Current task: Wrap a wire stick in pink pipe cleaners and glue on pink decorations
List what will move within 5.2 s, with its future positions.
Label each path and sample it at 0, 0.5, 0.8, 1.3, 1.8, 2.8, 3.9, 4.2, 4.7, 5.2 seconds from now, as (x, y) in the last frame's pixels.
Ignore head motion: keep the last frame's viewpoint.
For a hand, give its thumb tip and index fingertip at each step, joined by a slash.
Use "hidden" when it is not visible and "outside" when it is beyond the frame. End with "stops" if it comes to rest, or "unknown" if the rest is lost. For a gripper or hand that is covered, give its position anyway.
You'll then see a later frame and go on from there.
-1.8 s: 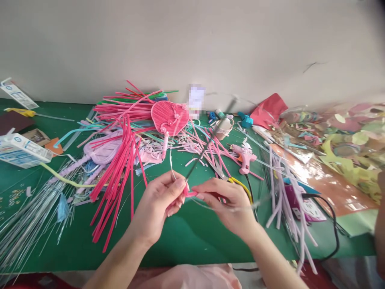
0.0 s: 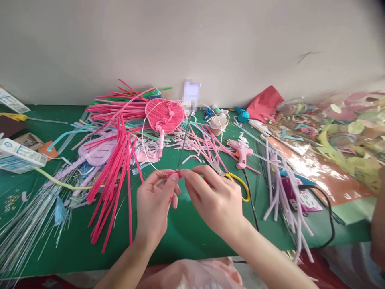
wire hoop stick with pink handle: (179, 165) (176, 165) (170, 163) (177, 170) (187, 178) (172, 163) (168, 164) (177, 170) (185, 173) (178, 165)
hot pink pipe cleaner: (176, 174) (176, 175) (175, 173) (181, 183) (186, 189) (174, 172) (174, 175) (179, 183) (183, 177) (175, 170)
left hand: (178, 172)/(175, 176) (177, 171)/(174, 177) (171, 169)/(169, 176) (176, 176)/(174, 187) (183, 186)/(185, 193) (169, 170)/(172, 178) (170, 168)/(170, 180) (176, 177)/(176, 187) (183, 172)/(185, 185) (172, 170)/(174, 173)
right hand: (196, 177)/(184, 174) (191, 189)/(176, 176) (192, 189)/(178, 178) (194, 182)/(187, 184) (190, 180)/(193, 181) (188, 169)/(183, 168) (179, 183)/(179, 183) (181, 186)/(184, 184) (182, 181)/(189, 181) (184, 171)/(183, 173)

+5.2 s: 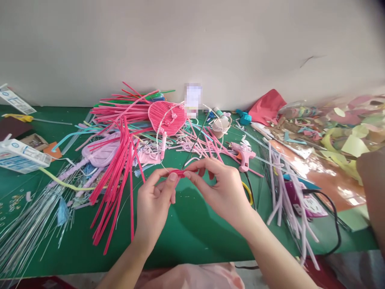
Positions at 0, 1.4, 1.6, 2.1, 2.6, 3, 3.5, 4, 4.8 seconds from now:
wire hoop stick with pink handle: (182, 167) (166, 161) (165, 160) (179, 167) (178, 161) (179, 159) (184, 162) (185, 163) (182, 169)
left hand: (176, 173)/(177, 176) (170, 165)/(170, 177) (168, 164)/(170, 178) (182, 171)/(185, 183) (175, 166)/(182, 172) (172, 165)/(180, 168) (176, 167)/(184, 176) (182, 169)/(182, 173) (183, 173)/(181, 178)
right hand: (187, 173)/(186, 175) (185, 181)/(181, 171) (184, 184)/(178, 174) (188, 182)/(187, 184) (197, 171)/(196, 173) (188, 170)/(185, 171) (190, 173)/(189, 178) (189, 174)/(188, 178) (188, 179)/(186, 184)

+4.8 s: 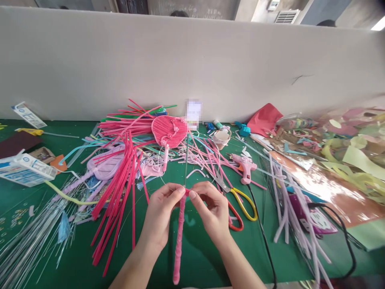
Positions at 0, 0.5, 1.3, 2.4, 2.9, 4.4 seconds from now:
wire hoop stick with pink handle: (185, 183) (188, 176) (183, 172) (182, 169) (188, 171) (192, 173)
hot pink pipe cleaner: (186, 192) (186, 182) (183, 177) (182, 174) (187, 177) (191, 179)
left hand: (186, 187)/(184, 192) (181, 185)/(188, 188) (186, 190)/(189, 191) (183, 188)/(185, 191) (186, 190)/(186, 193) (194, 194)/(190, 197)
right hand: (191, 193)/(190, 198) (195, 183)/(190, 189) (207, 173)/(186, 180) (193, 178)/(185, 176) (186, 184)/(185, 188) (191, 183)/(194, 190)

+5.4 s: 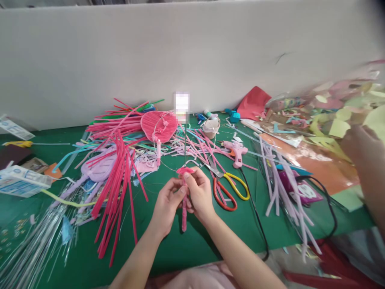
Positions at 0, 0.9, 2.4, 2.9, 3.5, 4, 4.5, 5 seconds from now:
wire hoop stick with pink handle: (185, 165) (180, 164) (176, 169) (176, 170) (179, 167) (166, 179) (182, 163) (169, 161)
hot pink pipe cleaner: (185, 171) (180, 170) (176, 175) (176, 176) (181, 172) (170, 180) (186, 164) (174, 168)
left hand: (188, 186)/(186, 189) (166, 173)/(165, 173) (172, 176)/(173, 175) (171, 179)/(171, 179) (172, 179)/(173, 179) (171, 175)/(168, 176) (181, 181)/(183, 177) (178, 179)/(176, 173)
right hand: (185, 171)/(186, 178) (179, 172)/(177, 175) (176, 174)/(176, 181) (176, 177)/(175, 182) (181, 172)/(180, 182) (173, 186)/(172, 192) (179, 176)/(183, 162) (183, 172)/(180, 172)

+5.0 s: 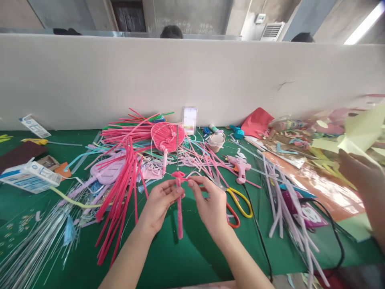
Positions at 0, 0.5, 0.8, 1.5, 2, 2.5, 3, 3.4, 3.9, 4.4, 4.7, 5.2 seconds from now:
wire hoop stick with pink handle: (178, 170) (177, 169) (174, 168) (175, 167) (171, 168) (168, 166) (169, 167) (163, 168) (166, 170) (163, 176) (161, 171) (173, 172)
hot pink pipe cleaner: (182, 177) (184, 181) (181, 178) (165, 185) (179, 184) (181, 168) (182, 180) (169, 214) (183, 189) (194, 172) (178, 214) (163, 209)
left hand: (185, 189)/(183, 183) (176, 181)/(182, 187) (179, 183)/(176, 187) (179, 181)/(168, 186) (177, 182)/(171, 181) (175, 179)/(180, 182) (176, 181)/(177, 185) (171, 180)/(171, 182) (177, 183)/(173, 181) (169, 187)/(170, 187) (168, 178)/(163, 179) (176, 179)/(169, 184)
right hand: (190, 182)/(187, 182) (197, 180)/(194, 186) (195, 185)/(193, 190) (185, 199)/(181, 201) (201, 189)/(198, 193) (200, 191)/(197, 195) (203, 200)/(198, 204) (202, 235)/(192, 243) (201, 218)/(195, 222) (230, 204)/(222, 206) (216, 252)/(203, 256) (184, 242)/(177, 251)

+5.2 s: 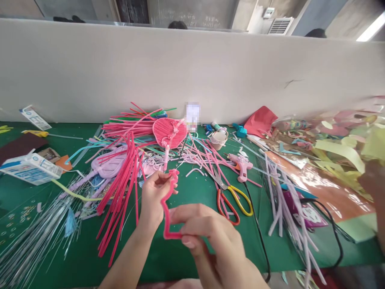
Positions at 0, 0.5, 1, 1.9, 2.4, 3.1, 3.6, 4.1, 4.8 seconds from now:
wire hoop stick with pink handle: (176, 169) (181, 171) (188, 175) (126, 179) (160, 191) (162, 206) (177, 194) (180, 182) (182, 173)
hot pink pipe cleaner: (165, 204) (182, 185) (188, 196) (172, 177) (183, 177) (178, 193) (185, 207) (213, 204) (211, 203)
left hand: (178, 176)/(171, 180) (183, 178)/(177, 181) (185, 184)/(182, 187) (128, 200)/(125, 204) (156, 198)/(152, 199) (157, 215)/(156, 205) (186, 184)/(187, 186) (203, 171)/(200, 179) (202, 172)/(197, 181)
right hand: (188, 238)/(181, 247) (160, 210)/(168, 207) (188, 183)/(186, 184) (199, 180)/(200, 187) (212, 177)/(212, 180) (205, 174)/(204, 177) (199, 176)/(202, 180) (210, 161)/(211, 166) (203, 163)/(206, 168)

